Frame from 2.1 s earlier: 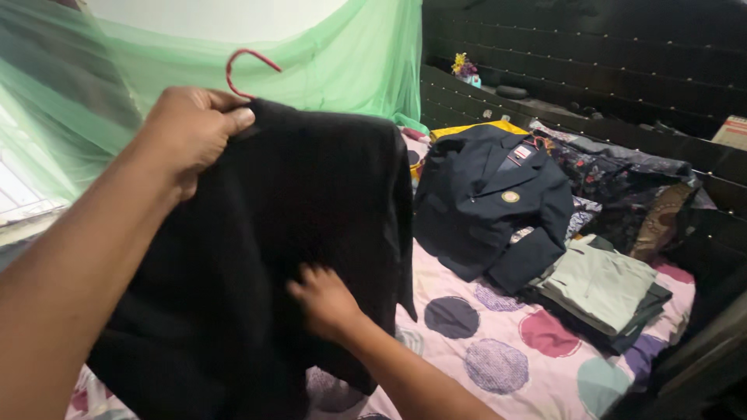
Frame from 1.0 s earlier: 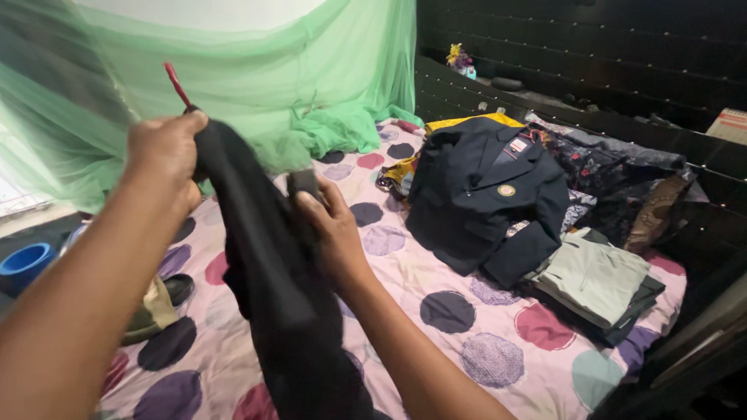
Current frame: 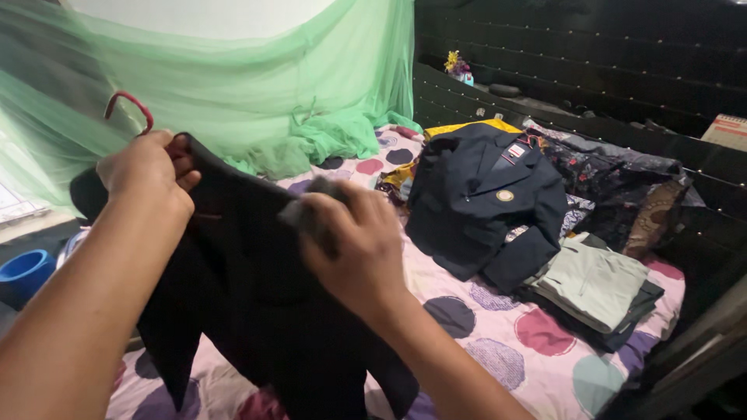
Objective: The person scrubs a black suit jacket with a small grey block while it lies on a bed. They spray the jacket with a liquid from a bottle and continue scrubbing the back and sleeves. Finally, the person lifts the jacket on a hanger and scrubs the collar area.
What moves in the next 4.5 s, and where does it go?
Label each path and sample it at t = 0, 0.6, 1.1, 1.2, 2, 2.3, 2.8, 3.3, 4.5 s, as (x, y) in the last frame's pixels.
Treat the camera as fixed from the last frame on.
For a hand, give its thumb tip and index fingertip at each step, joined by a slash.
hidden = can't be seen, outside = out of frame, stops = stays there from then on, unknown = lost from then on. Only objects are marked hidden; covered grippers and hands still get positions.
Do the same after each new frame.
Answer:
black suit jacket on a red hanger: (251, 286) (239, 282) (251, 263) (258, 263) (213, 257) (191, 229) (210, 264) (221, 246) (225, 253)
small grey scrubbing block: (310, 212) (286, 172) (286, 135) (297, 130) (306, 210) (296, 146) (297, 190) (283, 287) (293, 310)
left hand: (168, 133)/(170, 137) (190, 147)/(197, 147) (203, 192)/(144, 167) (207, 198)/(150, 158) (171, 109)/(140, 104) (128, 50)/(106, 45) (175, 116)/(152, 107) (167, 100)/(137, 88) (179, 101)/(155, 95)
right hand: (310, 234)/(312, 196) (284, 189)/(292, 155) (284, 138)/(304, 129) (293, 134)/(311, 126) (301, 223)/(326, 175) (284, 163)/(300, 133) (291, 215)/(308, 174) (279, 301)/(271, 275) (289, 322)/(282, 299)

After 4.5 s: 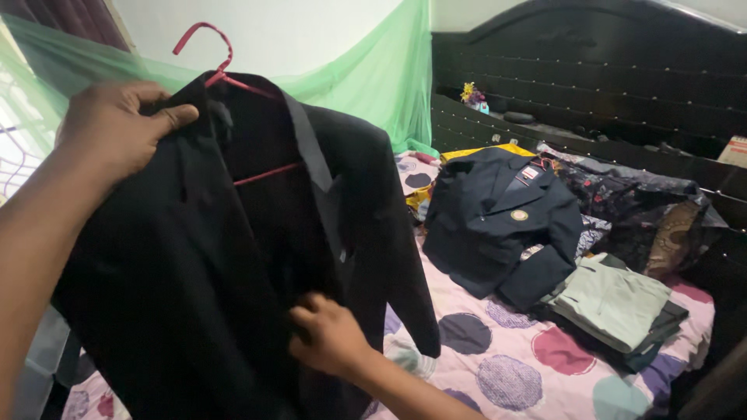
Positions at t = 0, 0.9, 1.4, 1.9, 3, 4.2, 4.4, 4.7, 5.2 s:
black suit jacket on a red hanger: (233, 262) (219, 258) (233, 231) (229, 226) (263, 235) (258, 270) (254, 264) (251, 270) (244, 283)
small grey scrubbing block: (298, 321) (386, 230) (370, 259) (331, 268) (215, 252) (244, 221) (263, 278) (320, 205) (366, 162)
left hand: (195, 116)/(172, 109) (183, 125)/(169, 122) (178, 106)/(172, 109) (157, 95)/(150, 102) (204, 109)/(193, 114) (230, 158)/(211, 161) (222, 156)/(199, 166) (217, 155)/(198, 168) (218, 174)/(213, 172)
right hand: (294, 333)/(287, 310) (375, 231)/(390, 219) (354, 269)/(369, 256) (324, 290)/(336, 264) (219, 290)/(225, 249) (251, 258)/(251, 221) (267, 297)/(263, 263) (320, 231)/(325, 201) (344, 174)/(340, 151)

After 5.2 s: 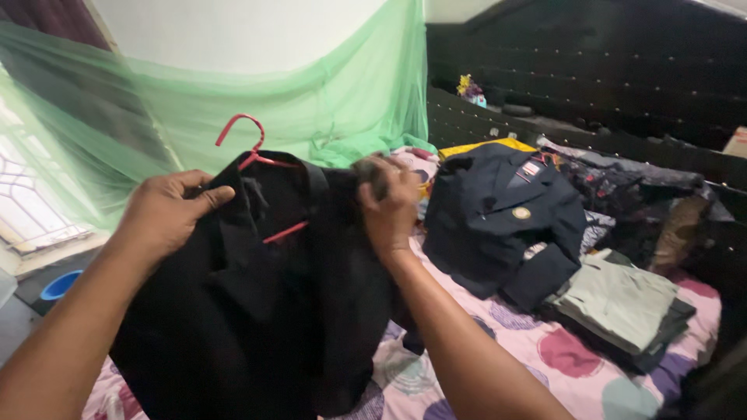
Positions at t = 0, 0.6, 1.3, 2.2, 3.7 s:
black suit jacket on a red hanger: (257, 297) (251, 292) (239, 292) (228, 301) (250, 302)
small grey scrubbing block: (372, 175) (324, 176) (306, 175) (362, 198) (307, 216)
left hand: (229, 192)/(225, 190) (222, 192)/(222, 191) (197, 206)/(194, 200) (190, 219)/(192, 213) (223, 210)/(211, 207)
right hand: (352, 187)/(347, 165) (339, 194)/(327, 167) (336, 198)/(322, 173) (365, 214)/(352, 190) (322, 237)/(314, 205)

